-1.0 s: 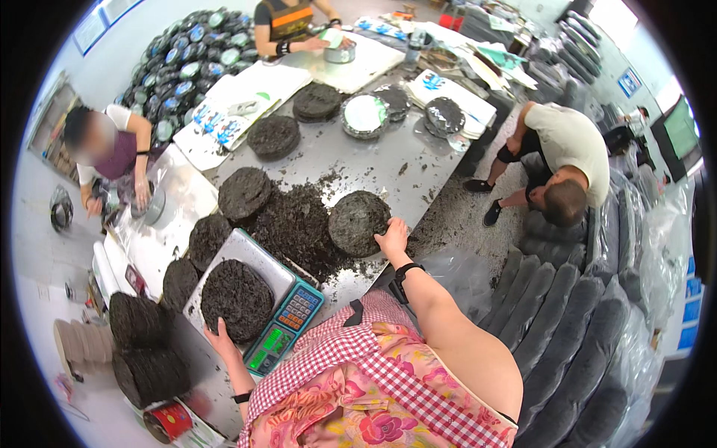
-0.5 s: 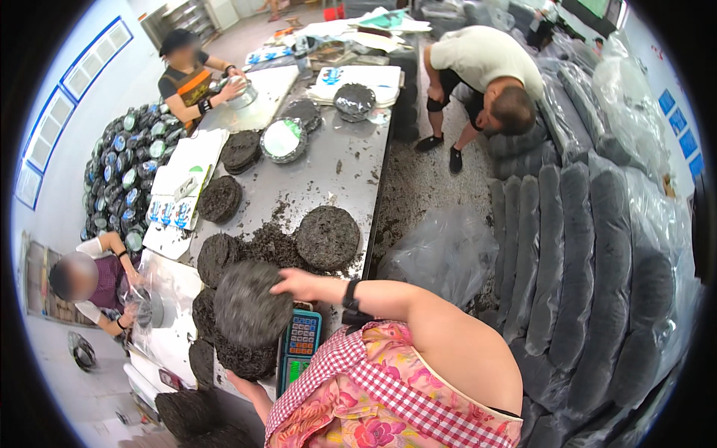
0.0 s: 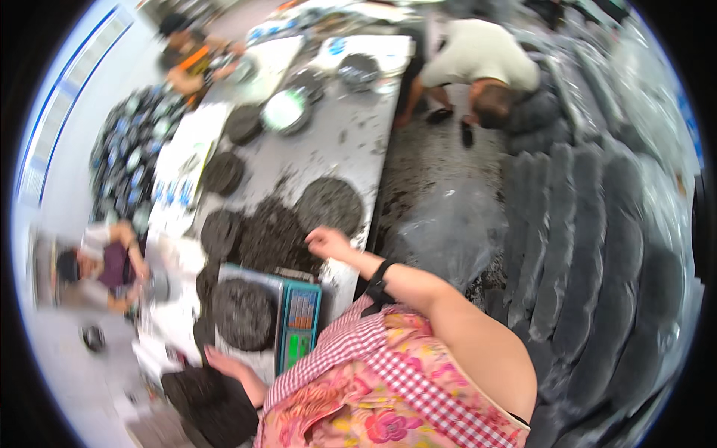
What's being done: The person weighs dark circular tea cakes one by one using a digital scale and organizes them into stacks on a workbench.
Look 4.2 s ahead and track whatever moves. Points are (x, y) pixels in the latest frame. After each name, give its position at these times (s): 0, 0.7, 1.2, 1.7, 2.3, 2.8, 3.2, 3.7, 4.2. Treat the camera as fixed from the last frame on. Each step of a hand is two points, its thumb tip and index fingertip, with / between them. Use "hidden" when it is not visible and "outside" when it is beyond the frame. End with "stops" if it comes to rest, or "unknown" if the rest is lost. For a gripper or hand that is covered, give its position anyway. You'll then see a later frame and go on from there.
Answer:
dark round tea cake: (329, 206) (338, 199) (319, 199) (259, 297) (258, 285) (237, 162) (230, 135) stops
dark round tea cake bundle: hidden hidden hidden (317, 212) (317, 212) (317, 212) (317, 212) (306, 198) (270, 210)
left hand: (211, 350)/(206, 345) (253, 409)/(247, 406) (248, 348)/(239, 349) (260, 395)/(258, 390) (250, 308)/(240, 318) (229, 308)/(217, 306) (275, 332)/(253, 331) (286, 252)/(261, 231) (291, 235)/(269, 218)
right hand: (313, 246)/(310, 240) (358, 199)/(367, 175) (333, 189)/(334, 183) (286, 239)/(280, 228) (263, 272)/(271, 252) (253, 158)/(252, 159) (283, 170)/(287, 156) (325, 196)/(321, 183) (284, 202)/(281, 199)

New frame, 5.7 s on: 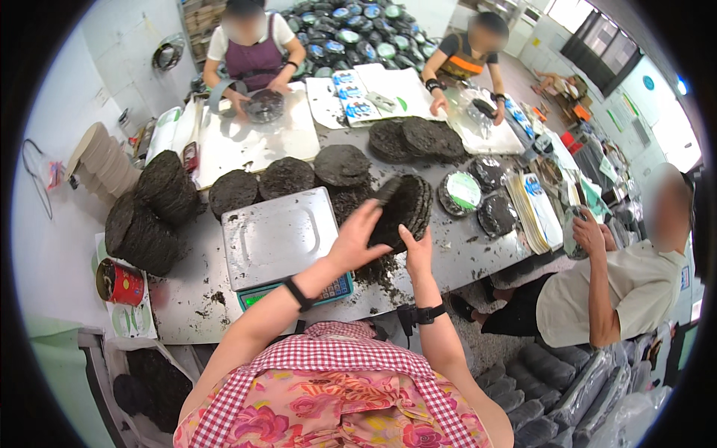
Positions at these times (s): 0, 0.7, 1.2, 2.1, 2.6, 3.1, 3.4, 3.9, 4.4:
dark round tea cake bundle: (401, 212) (305, 200) (283, 236) stops
handful of loose tea leaves: hidden hidden hidden hidden hidden (375, 213) (288, 222) (285, 228) (285, 228)
left hand: (381, 241)/(376, 209) (280, 219)/(278, 208) (214, 271)/(208, 262) (225, 277)/(218, 267) (217, 301)/(210, 292) (226, 287)/(219, 277) (255, 253)/(247, 241) (215, 303)/(208, 293) (242, 244)/(235, 235)
right hand: (405, 228)/(416, 218) (368, 230)/(373, 216) (379, 218)/(386, 208) (350, 206)/(359, 193) (368, 250)/(378, 224) (366, 215)/(368, 212) (291, 231)/(284, 217) (384, 273)/(387, 261) (356, 251)/(363, 235)

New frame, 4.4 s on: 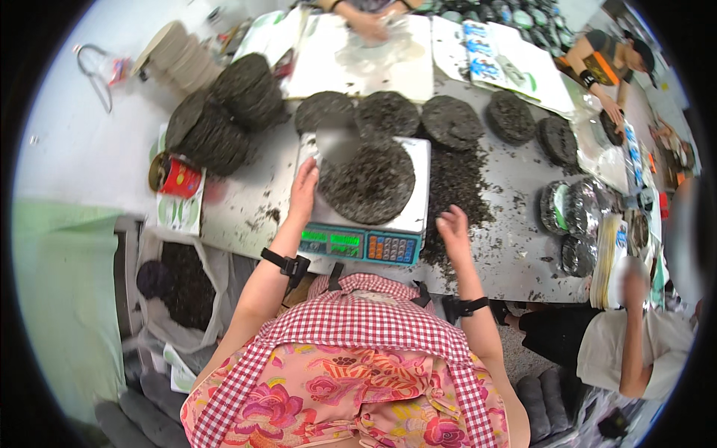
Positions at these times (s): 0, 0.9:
dark round tea cake bundle: (366, 178) (551, 130)
left hand: (318, 172)/(314, 159) (369, 171)/(368, 152)
right hand: (438, 223)/(451, 208) (533, 147)/(537, 154)

